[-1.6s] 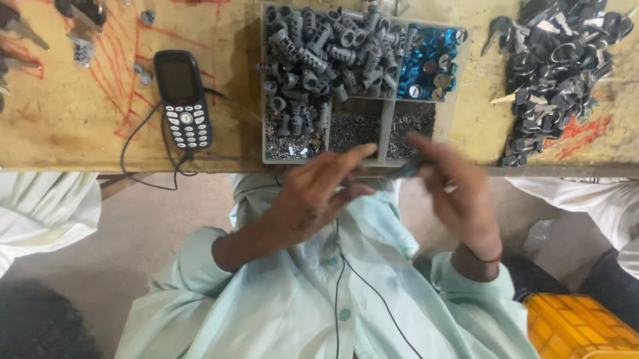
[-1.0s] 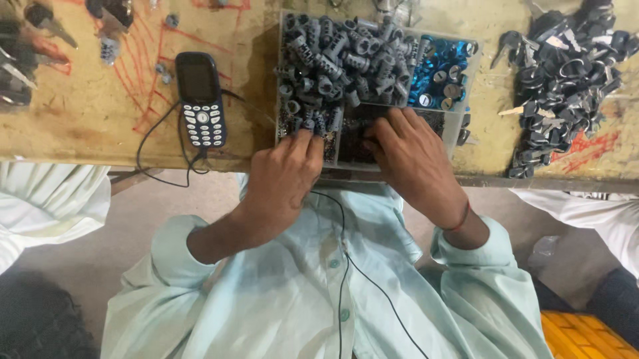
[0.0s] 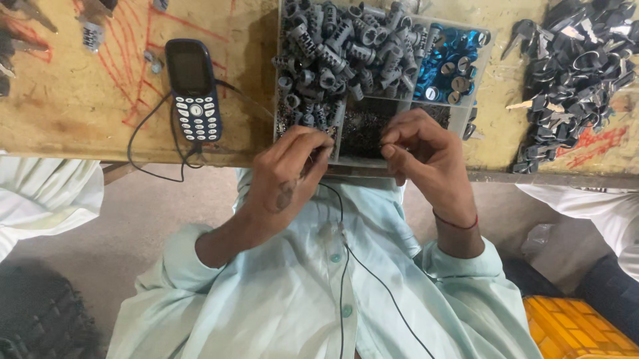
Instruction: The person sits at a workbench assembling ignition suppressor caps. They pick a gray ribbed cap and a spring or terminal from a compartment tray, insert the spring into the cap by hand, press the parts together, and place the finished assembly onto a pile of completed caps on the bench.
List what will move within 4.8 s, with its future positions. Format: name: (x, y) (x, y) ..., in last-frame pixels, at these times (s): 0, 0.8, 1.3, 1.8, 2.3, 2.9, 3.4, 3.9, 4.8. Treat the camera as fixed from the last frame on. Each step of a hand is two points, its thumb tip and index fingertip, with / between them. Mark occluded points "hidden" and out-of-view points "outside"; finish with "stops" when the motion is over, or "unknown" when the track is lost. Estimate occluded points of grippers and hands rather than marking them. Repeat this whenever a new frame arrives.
left hand: (326, 153)/(325, 143) (361, 167)/(371, 151) (370, 178)/(376, 159) (357, 178)/(359, 172) (358, 176)/(359, 170) (365, 179)/(369, 170) (366, 180)/(368, 170) (367, 180)/(367, 171) (365, 214)/(365, 210)
right hand: (387, 151)/(390, 146) (390, 165)/(384, 165) (381, 179)/(380, 170) (420, 153)/(424, 144) (430, 139)/(437, 133) (382, 179)/(388, 175) (380, 179)/(386, 173) (379, 181)/(386, 176) (368, 138)/(368, 125)

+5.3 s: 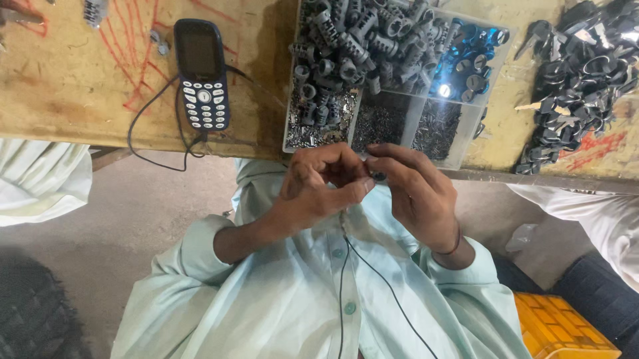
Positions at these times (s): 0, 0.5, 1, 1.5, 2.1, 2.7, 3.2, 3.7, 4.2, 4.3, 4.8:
gray ribbed cylinder: (375, 173) (369, 173) (368, 177) (379, 171) (372, 179) hidden hidden (371, 176) (361, 196) (361, 200) hidden
shiny blue metal cap: hidden hidden hidden (429, 149) (376, 177) (380, 184) (387, 173) (381, 176) (372, 199) (373, 203) (443, 238)
black keys on a ring with blue-capped cylinder: (480, 123) (480, 123) (480, 123) (480, 123) (480, 123) (480, 123) (423, 133) (422, 165) (403, 180) (401, 185) (437, 232)
left hand: (369, 184)/(361, 182) (367, 178)/(358, 174) (368, 186)/(369, 171) (367, 183)/(380, 175) (367, 190)/(372, 179) (381, 189)/(393, 171) (377, 176)/(390, 158) (369, 183)/(383, 157) (363, 207)/(374, 190) (364, 210)/(373, 193) (359, 201)/(356, 193)
right hand: (389, 171)/(379, 160) (403, 187)/(380, 165) (448, 109)/(457, 92) (443, 140)/(433, 132) (387, 178)/(393, 168) (474, 149)/(488, 126) (418, 164)/(449, 147) (392, 175)/(419, 161) (361, 208)/(397, 177) (364, 214)/(394, 189) (428, 277)/(389, 222)

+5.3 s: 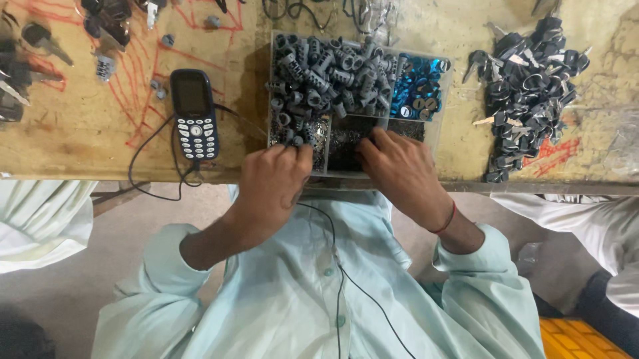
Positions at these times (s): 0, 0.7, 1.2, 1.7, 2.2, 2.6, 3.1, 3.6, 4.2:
left hand: (298, 175)/(301, 169) (296, 174)/(301, 170) (299, 185)/(306, 168) (353, 179)/(356, 161) (357, 178)/(358, 164) (355, 186)/(362, 171) (354, 184)/(361, 172) (353, 179)/(350, 172) (348, 183)/(350, 172)
right hand: (362, 161)/(367, 152) (362, 158)/(362, 152) (364, 158)/(367, 148) (377, 172)/(374, 171) (373, 176)/(365, 176) (369, 178)/(360, 184) (368, 177)/(357, 181) (366, 178)/(367, 171) (367, 175)/(363, 161)

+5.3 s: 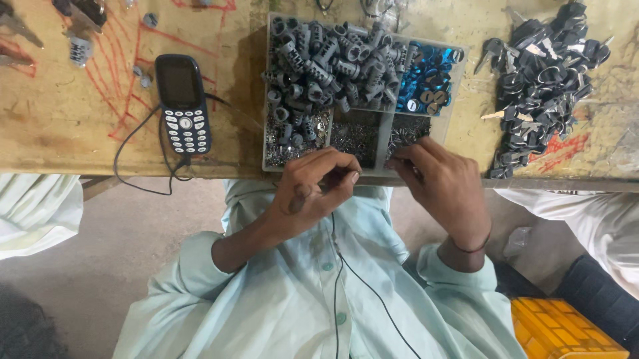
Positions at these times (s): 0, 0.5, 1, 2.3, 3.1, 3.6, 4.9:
gray ribbed cylinder: hidden hidden hidden hidden (311, 138) (372, 179) (361, 195)
left hand: (353, 177)/(353, 169) (358, 188)/(356, 180) (360, 191)/(361, 183) (352, 188)/(353, 180) (366, 246)/(366, 242) (349, 205)/(353, 201) (358, 206)/(356, 182)
right hand: (390, 166)/(399, 160) (411, 147)/(413, 142) (412, 161)/(418, 152) (359, 188)/(367, 182) (315, 154)/(315, 136) (371, 189)/(370, 161) (354, 203)/(369, 181)

